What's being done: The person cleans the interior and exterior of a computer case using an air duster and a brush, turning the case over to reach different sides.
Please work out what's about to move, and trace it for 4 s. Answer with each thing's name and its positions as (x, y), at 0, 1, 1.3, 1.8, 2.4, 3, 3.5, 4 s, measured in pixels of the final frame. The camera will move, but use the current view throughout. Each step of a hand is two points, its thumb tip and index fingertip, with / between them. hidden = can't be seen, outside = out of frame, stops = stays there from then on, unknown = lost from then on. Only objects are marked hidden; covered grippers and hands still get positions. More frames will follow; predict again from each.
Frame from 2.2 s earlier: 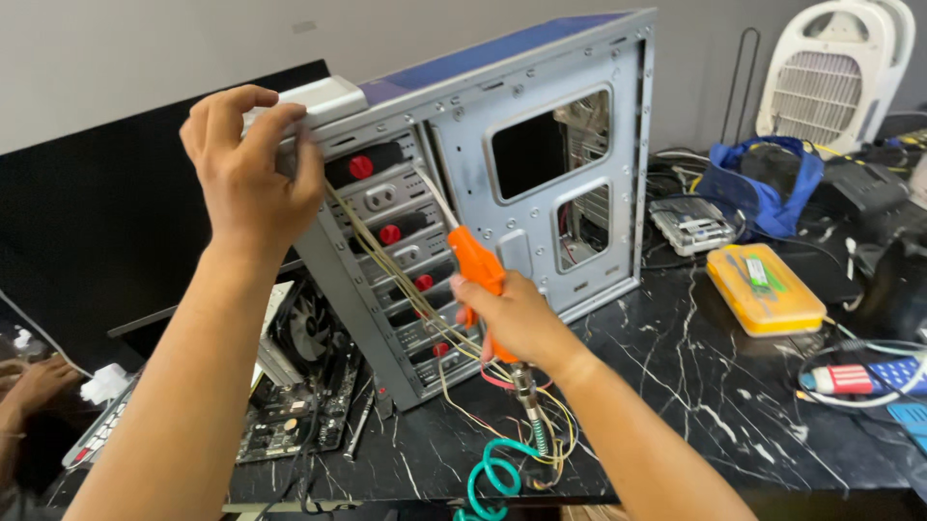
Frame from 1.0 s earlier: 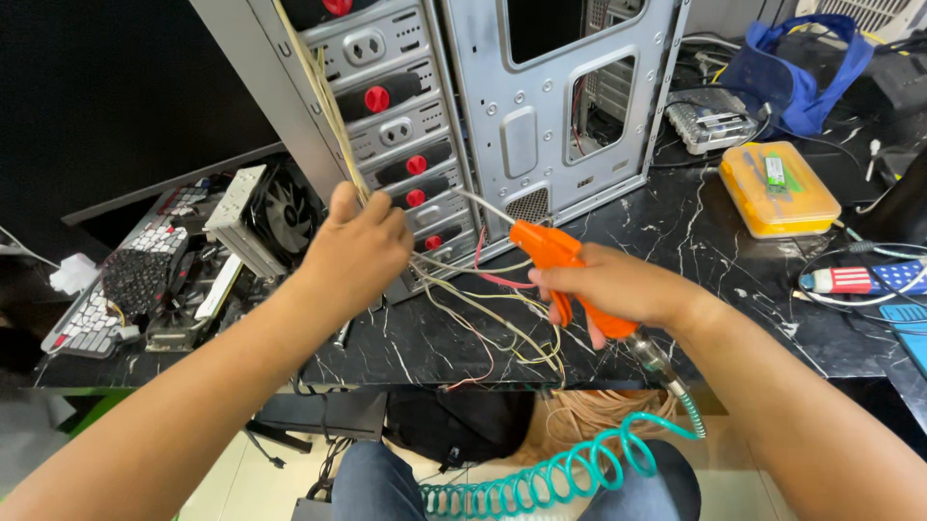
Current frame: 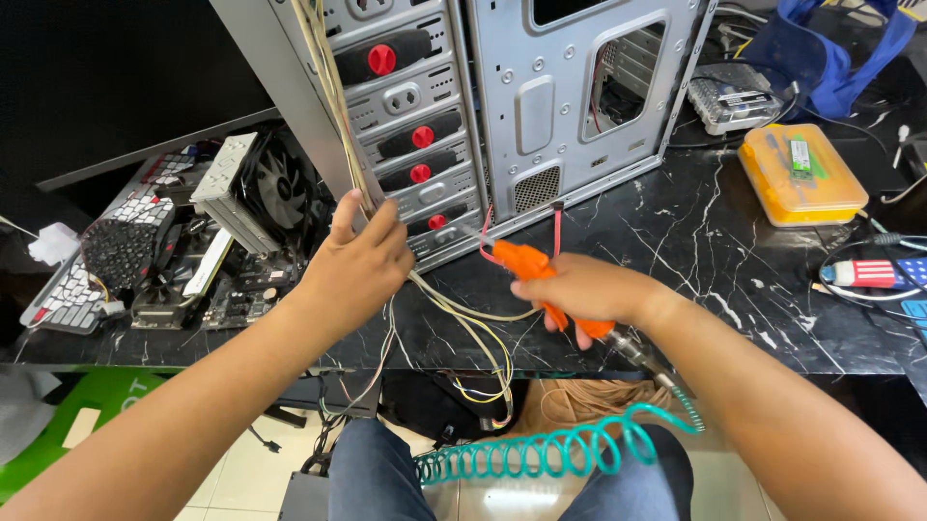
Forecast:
orange air blow gun with coiled hose: (539, 275) (525, 296) (549, 266) (561, 265) (558, 265) (565, 138) (562, 7) (509, 36)
bundle of yellowish case wires: (394, 260) (400, 264) (400, 262) (406, 252) (405, 246) (397, 223) stops
left hand: (395, 254)/(396, 261) (390, 271)/(406, 266) (389, 275)/(406, 268) (376, 273)/(396, 267) (381, 271)/(403, 267) (335, 217)/(344, 187) (337, 210)/(338, 172) (332, 186)/(286, 132)
right hand: (519, 301)/(539, 319) (510, 326)/(537, 340) (527, 292)/(548, 304) (542, 286)/(559, 301) (539, 287)/(558, 297) (533, 174)/(552, 210) (513, 51)/(537, 109) (479, 101)/(491, 133)

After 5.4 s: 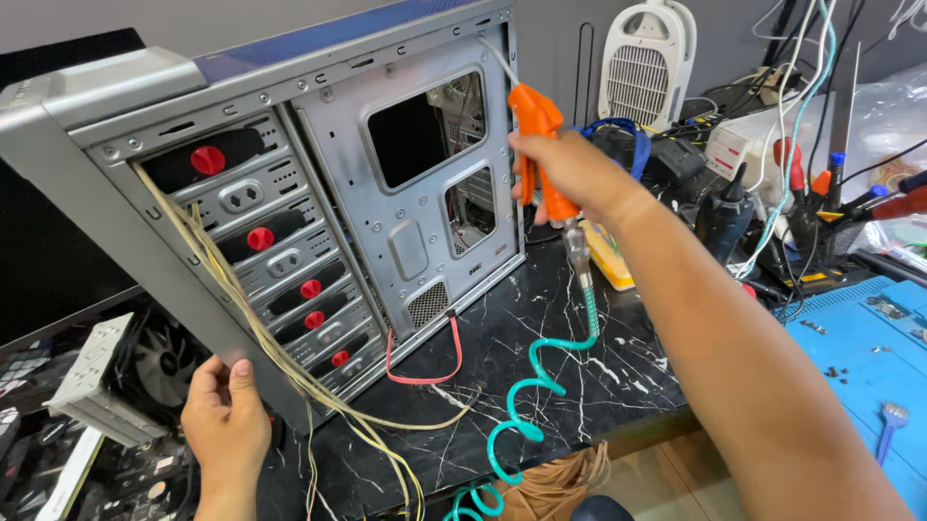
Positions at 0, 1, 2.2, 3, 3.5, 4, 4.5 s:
orange air blow gun with coiled hose: (539, 130) (547, 189) (533, 319) (475, 381) (453, 307) (447, 283) (482, 227)
right hand: (507, 148)/(516, 173) (520, 201)/(530, 222) (515, 337)/(529, 358) (462, 410)/(483, 425) (431, 340)/(445, 359) (430, 322)/(445, 339) (462, 264)/(470, 281)

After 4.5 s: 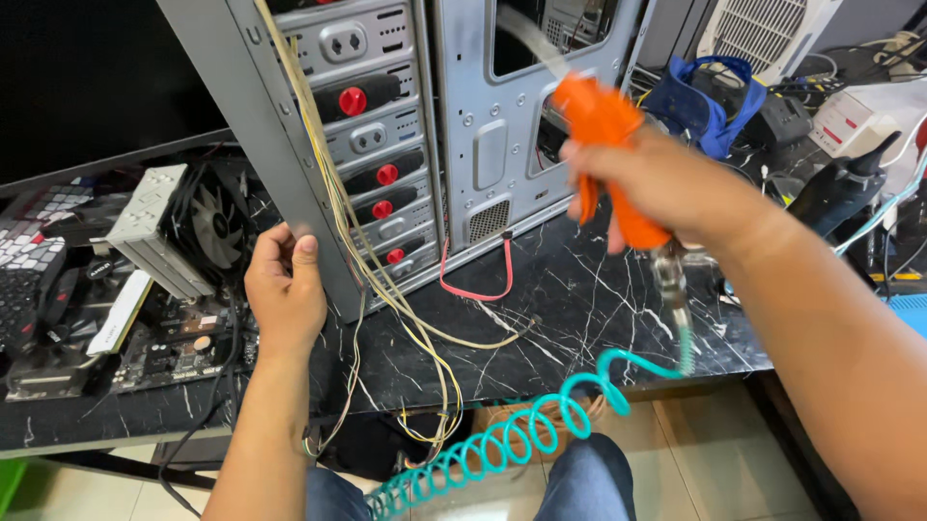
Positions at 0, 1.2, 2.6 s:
orange air blow gun with coiled hose: (605, 130) (619, 248) (537, 360)
left hand: (304, 245)/(299, 237) (301, 245)/(297, 239) (306, 287)/(307, 267)
right hand: (572, 170)/(570, 193) (604, 257)/(610, 278) (518, 403)/(539, 415)

